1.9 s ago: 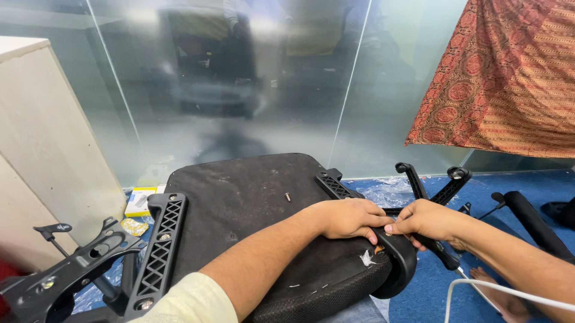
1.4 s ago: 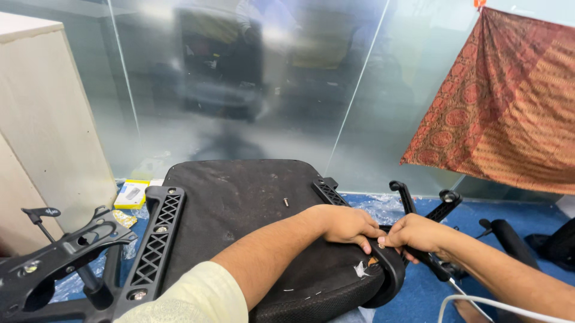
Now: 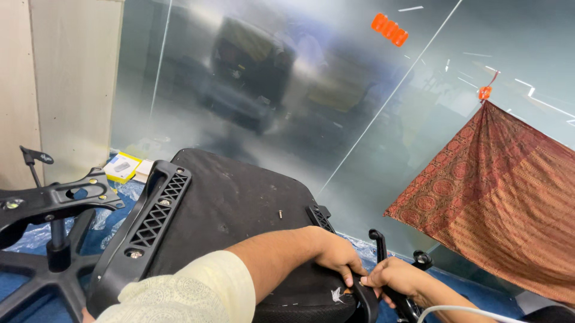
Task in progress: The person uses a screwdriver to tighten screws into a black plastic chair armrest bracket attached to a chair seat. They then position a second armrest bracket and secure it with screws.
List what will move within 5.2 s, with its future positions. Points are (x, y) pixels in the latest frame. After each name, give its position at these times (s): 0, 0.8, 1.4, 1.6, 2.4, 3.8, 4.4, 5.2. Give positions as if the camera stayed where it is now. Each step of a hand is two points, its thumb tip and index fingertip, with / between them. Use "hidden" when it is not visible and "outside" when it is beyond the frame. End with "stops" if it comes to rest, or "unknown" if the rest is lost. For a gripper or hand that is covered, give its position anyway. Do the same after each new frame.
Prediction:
black-handled screwdriver: (409, 310) (401, 308) outside outside (418, 250) (414, 247) stops
left hand: (350, 287)/(368, 279) (342, 289)/(357, 279) (350, 290)/(359, 287) (353, 290)/(363, 288) (356, 286)/(372, 287) stops
right hand: (363, 279)/(376, 291) (356, 284)/(366, 292) (359, 285)/(373, 295) (365, 284)/(371, 289) (442, 226)/(439, 209) (444, 230)/(438, 221) (451, 225)/(433, 218) (451, 224)/(431, 219)

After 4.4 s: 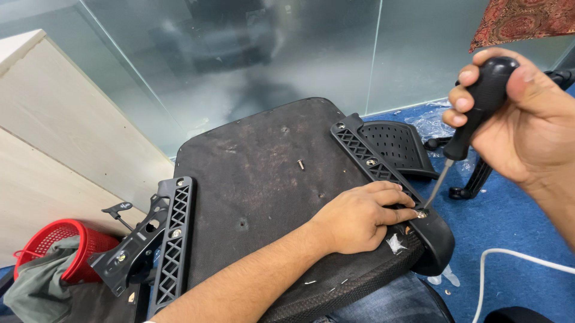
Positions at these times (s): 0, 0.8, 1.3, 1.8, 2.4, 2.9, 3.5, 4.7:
black-handled screwdriver: (460, 142) (456, 142) (453, 143) (449, 152) (442, 149) (447, 153) (448, 158) (447, 158)
left hand: (388, 224)/(418, 215) (387, 224)/(420, 215) (385, 224)/(418, 214) (382, 226)/(417, 218) (398, 238)/(413, 222) (409, 240)/(412, 223) stops
right hand: (526, 66)/(486, 68) (524, 67)/(482, 73) (521, 68)/(481, 73) (496, 89)/(459, 72) (462, 98)/(441, 76) (442, 120)/(428, 92) (429, 115)/(438, 87) (442, 122)/(434, 91)

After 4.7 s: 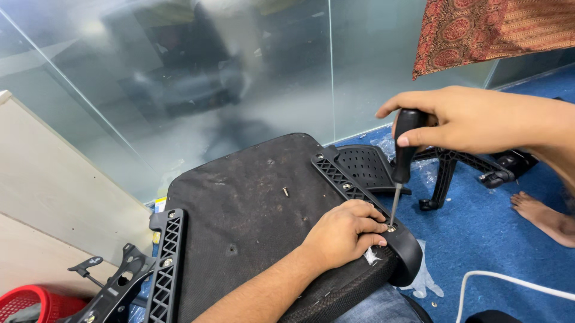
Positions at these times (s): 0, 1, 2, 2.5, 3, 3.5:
left hand: (385, 244)/(383, 231) (383, 245)/(390, 235) (383, 244)/(389, 232) (383, 243)/(390, 232) (378, 241)/(384, 229) (384, 245)/(392, 218)
right hand: (394, 139)/(384, 116) (398, 150)/(385, 125) (392, 144)/(412, 127) (396, 155)/(390, 135) (393, 157)/(379, 129) (397, 152)/(390, 129)

